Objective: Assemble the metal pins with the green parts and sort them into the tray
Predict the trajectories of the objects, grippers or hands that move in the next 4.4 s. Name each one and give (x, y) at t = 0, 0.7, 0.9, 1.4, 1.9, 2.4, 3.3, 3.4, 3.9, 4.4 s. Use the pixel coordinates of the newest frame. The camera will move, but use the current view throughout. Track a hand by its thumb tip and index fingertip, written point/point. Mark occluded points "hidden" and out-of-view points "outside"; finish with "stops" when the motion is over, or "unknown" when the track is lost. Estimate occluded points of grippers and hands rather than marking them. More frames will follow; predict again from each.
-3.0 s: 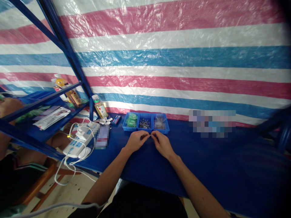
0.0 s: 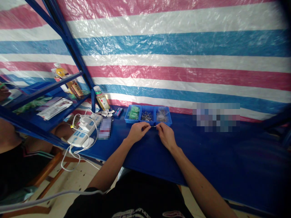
left hand: (151, 127)/(151, 128) (143, 121)/(143, 120) (146, 124)/(146, 123) (148, 130)/(147, 129) (149, 129)/(147, 128) (149, 128)/(148, 128) (153, 129)/(154, 131) (153, 130)/(154, 131) (151, 130)/(152, 131) (150, 129)/(151, 130)

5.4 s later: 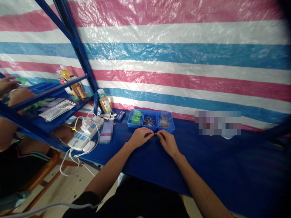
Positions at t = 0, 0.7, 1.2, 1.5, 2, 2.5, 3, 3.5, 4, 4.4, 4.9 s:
left hand: (153, 135)/(154, 135) (152, 133)/(152, 133) (146, 126)/(146, 125) (147, 128)/(147, 128) (147, 132)/(147, 132) (147, 133)/(148, 133) (148, 134)/(148, 134) (149, 134)/(149, 133) (150, 136)/(150, 135) (151, 140)/(150, 135) (149, 136)/(149, 133)

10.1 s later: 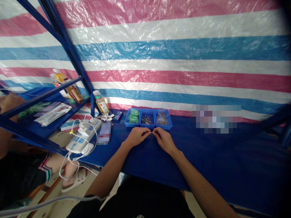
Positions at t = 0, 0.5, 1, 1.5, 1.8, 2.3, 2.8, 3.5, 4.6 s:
small metal pin: (152, 133) (152, 132) (146, 122) hidden hidden hidden hidden hidden hidden
left hand: (150, 133)/(151, 134) (150, 133)/(151, 133) (146, 124)/(145, 119) (147, 130)/(148, 129) (147, 131)/(149, 130) (147, 132)/(148, 130) (148, 133)/(149, 133) stops

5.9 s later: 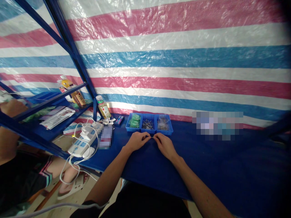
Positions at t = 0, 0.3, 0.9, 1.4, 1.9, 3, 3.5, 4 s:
small metal pin: (152, 137) (152, 138) (152, 138) (152, 137) (148, 127) hidden hidden hidden
small metal pin: hidden hidden hidden hidden hidden (143, 137) (148, 135) (150, 136)
left hand: (150, 138)/(150, 138) (150, 138)/(150, 138) (150, 138)/(150, 139) (151, 139)/(151, 139) (147, 129)/(146, 126) (142, 137)/(142, 138) (146, 136)/(146, 135) (148, 137)/(148, 137)

